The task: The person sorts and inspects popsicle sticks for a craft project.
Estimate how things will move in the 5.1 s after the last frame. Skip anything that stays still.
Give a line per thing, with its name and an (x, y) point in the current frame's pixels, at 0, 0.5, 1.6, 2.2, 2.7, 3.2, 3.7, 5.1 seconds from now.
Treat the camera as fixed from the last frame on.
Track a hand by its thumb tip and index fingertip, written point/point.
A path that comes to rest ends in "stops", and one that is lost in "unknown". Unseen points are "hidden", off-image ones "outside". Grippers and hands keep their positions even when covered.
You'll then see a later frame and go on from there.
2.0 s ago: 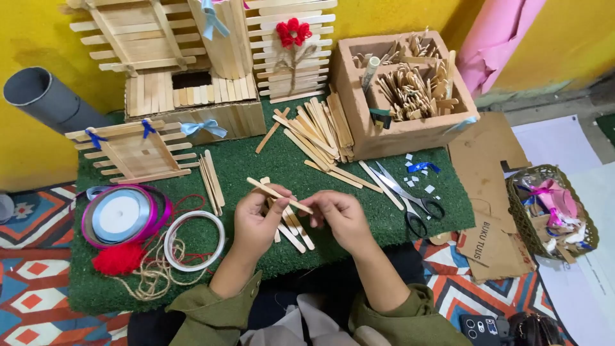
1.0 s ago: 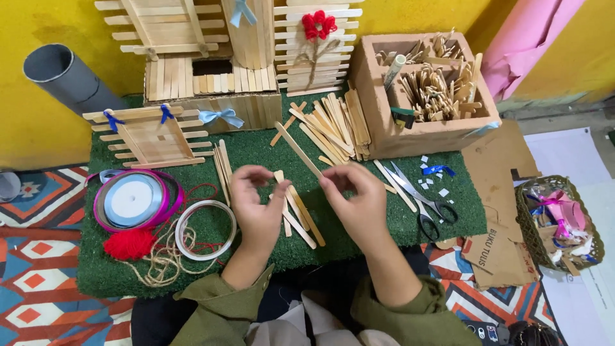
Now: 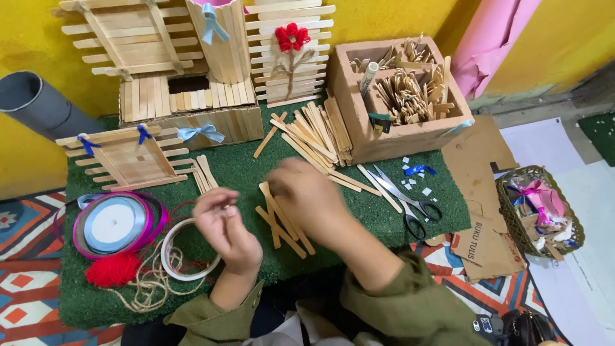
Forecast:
tan wooden popsicle stick: (356, 184) (344, 188) (287, 204) (274, 194) (276, 195) (286, 203) stops
tan wooden popsicle stick: (333, 179) (333, 179) (333, 179) (328, 181) (369, 185) (300, 200) (295, 203) (287, 203)
left hand: (234, 204)/(224, 193) (285, 202)/(286, 191) (290, 207)/(292, 195) (268, 193)/(274, 186) (269, 193)/(276, 186) (283, 202)/(286, 198) (279, 200)/(284, 196) (289, 205)/(289, 196)
right hand: (279, 189)/(271, 186) (358, 198)/(356, 196) (319, 215)/(317, 209) (347, 197)/(346, 192) (401, 202)/(399, 198) (333, 205)/(333, 207) (329, 215)/(327, 210) (323, 215)/(321, 208)

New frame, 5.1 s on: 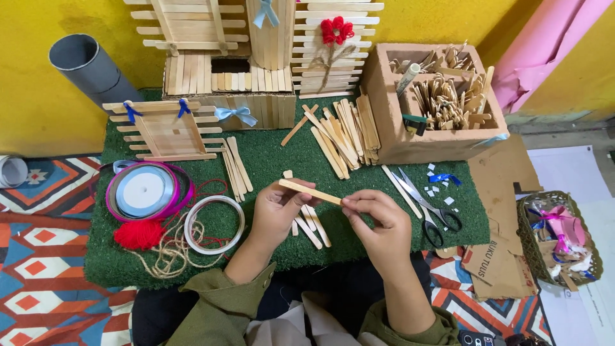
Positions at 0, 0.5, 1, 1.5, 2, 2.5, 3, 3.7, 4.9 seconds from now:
left hand: (312, 195)/(313, 186) (306, 190)/(309, 183) (304, 186)/(309, 184) (304, 186)/(312, 183) (285, 179)/(297, 176) (292, 182)/(293, 175) (284, 177)/(290, 170) (284, 180)/(293, 178) (296, 178)/(285, 148)
right hand: (346, 208)/(345, 201) (346, 208)/(346, 199) (341, 208)/(341, 202) (341, 201)/(339, 198) (341, 203)/(339, 199) (340, 208)/(340, 205) (334, 215)/(347, 190) (339, 212)/(337, 212) (341, 210)/(344, 203)

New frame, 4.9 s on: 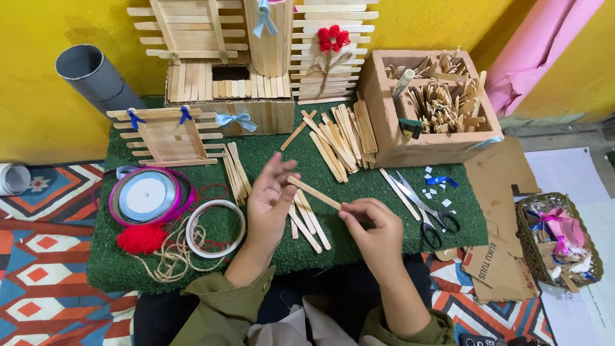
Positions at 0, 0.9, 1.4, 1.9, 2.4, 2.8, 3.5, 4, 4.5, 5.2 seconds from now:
tan wooden popsicle stick: (315, 193) (321, 212) (321, 212) hidden hidden hidden hidden hidden hidden hidden
tan wooden popsicle stick: (315, 193) (321, 212) (321, 212) hidden hidden hidden hidden hidden hidden hidden
small bunch of popsicle sticks: (330, 144) (333, 144) (321, 173) (312, 197) (317, 199) (306, 197) (310, 199) (325, 220) (314, 205) (308, 197)
left hand: (296, 182)/(285, 152) (292, 184)/(298, 176) (310, 193)/(300, 167) (316, 202)/(314, 189) (317, 202)/(316, 195) (307, 195)/(308, 189) (312, 200)/(307, 197) (321, 209)/(321, 203) (314, 201)/(314, 201) (304, 195)/(302, 194)
right hand: (340, 213)/(343, 206) (349, 176)/(349, 160) (343, 203)/(346, 199) (325, 227)/(328, 211) (335, 217)/(333, 215) (353, 204)/(348, 203) (331, 212)/(333, 214) (366, 207)/(357, 213) (347, 214)/(346, 212) (344, 218)/(345, 210)

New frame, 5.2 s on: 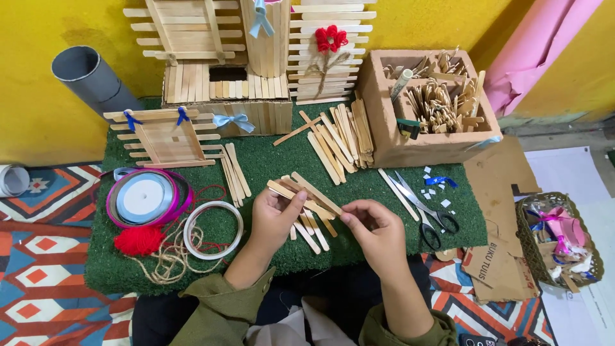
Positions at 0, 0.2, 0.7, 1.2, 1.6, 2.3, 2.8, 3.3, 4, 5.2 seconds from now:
left hand: (303, 195)/(300, 195) (304, 196)/(301, 190) (310, 198)/(310, 192) (310, 201)/(309, 196) (312, 200)/(310, 193) (314, 201)/(311, 193) (317, 203)/(316, 194) (315, 203)/(314, 195) (307, 197)/(308, 189) (296, 191)/(300, 187)
right hand: (342, 218)/(343, 210) (344, 215)/(343, 210) (342, 215)/(343, 212) (350, 210)/(346, 209) (351, 210)/(348, 210) (352, 208)/(349, 209) (347, 212)/(346, 210) (340, 213)/(347, 210) (339, 218)/(341, 211) (338, 224)/(334, 214)

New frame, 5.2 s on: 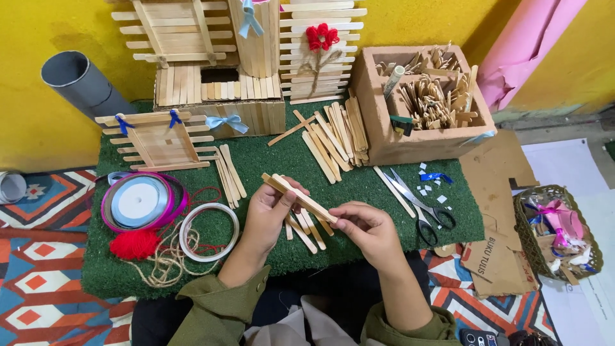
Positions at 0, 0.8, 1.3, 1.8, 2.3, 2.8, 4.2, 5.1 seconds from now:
left hand: (292, 191)/(296, 186) (305, 199)/(306, 193) (294, 189)/(298, 184) (291, 189)/(295, 186) (297, 194)/(303, 190) (300, 195)/(306, 194) (289, 191)/(295, 186) (291, 188)/(298, 188)
right hand: (335, 223)/(331, 212) (333, 221)/(332, 211) (328, 233)/(330, 218) (327, 225)/(333, 209) (328, 221)/(326, 233) (322, 233)/(325, 245) (321, 226)/(330, 230) (332, 222)/(334, 227)

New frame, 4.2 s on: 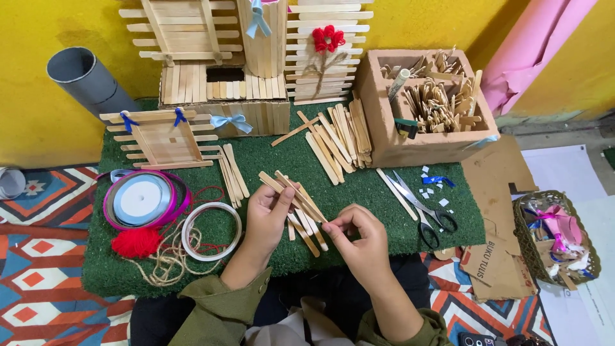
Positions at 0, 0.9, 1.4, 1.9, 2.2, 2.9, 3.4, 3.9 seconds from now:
small bunch of popsicle sticks: (294, 198) (299, 200) (293, 200) (306, 216) (308, 218) (315, 228) (322, 239) (324, 240)
left hand: (292, 192)/(298, 187) (294, 189)/(301, 189) (289, 189)/(296, 192) (312, 207)/(317, 208) (313, 208)/(318, 209) (326, 218)/(325, 217) (331, 241)/(331, 241) (333, 235)/(331, 240)
right hand: (324, 228)/(333, 232) (335, 224)/(337, 229) (456, 183)/(448, 206) (440, 194)/(443, 175) (450, 190)/(447, 179) (428, 200)/(448, 153) (335, 221)/(344, 222) (426, 174)/(419, 203)

